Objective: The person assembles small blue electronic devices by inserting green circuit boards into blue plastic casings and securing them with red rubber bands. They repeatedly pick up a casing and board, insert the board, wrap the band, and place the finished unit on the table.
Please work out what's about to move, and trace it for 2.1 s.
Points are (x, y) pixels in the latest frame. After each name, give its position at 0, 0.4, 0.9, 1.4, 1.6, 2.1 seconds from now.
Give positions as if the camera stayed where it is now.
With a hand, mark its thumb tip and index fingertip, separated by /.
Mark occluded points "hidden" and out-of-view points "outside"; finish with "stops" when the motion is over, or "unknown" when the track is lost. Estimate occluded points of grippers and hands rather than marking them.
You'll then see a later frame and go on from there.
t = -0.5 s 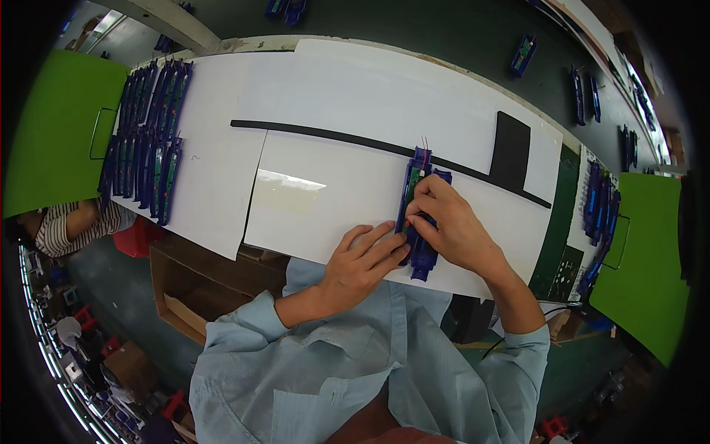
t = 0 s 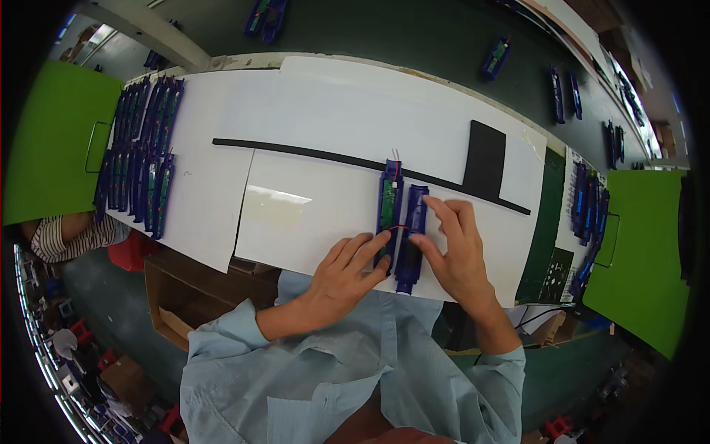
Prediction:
blue casing with green circuit board: (388, 213) (410, 185) (416, 9) (407, 13) stops
blue casing half with battery: (412, 239) (439, 205) (438, 18) (426, 26) stops
blue casing with green circuit board: (496, 58) (496, 58) (496, 58) (483, 51) (461, 126) (379, 211)
blue casing half with battery: (576, 95) (576, 95) (576, 95) (564, 94) (510, 145) (407, 235)
left hand: (377, 278)/(384, 260) (375, 254)/(392, 237) (439, 67)/(455, 51) (471, 97)/(476, 94) (429, 193)/(441, 187) (459, 207)/(474, 185)
right hand: (411, 243)/(420, 207) (426, 238)/(428, 184) (529, 67)/(537, 56) (548, 111)/(554, 104) (492, 197)/(500, 180) (503, 159)/(508, 144)

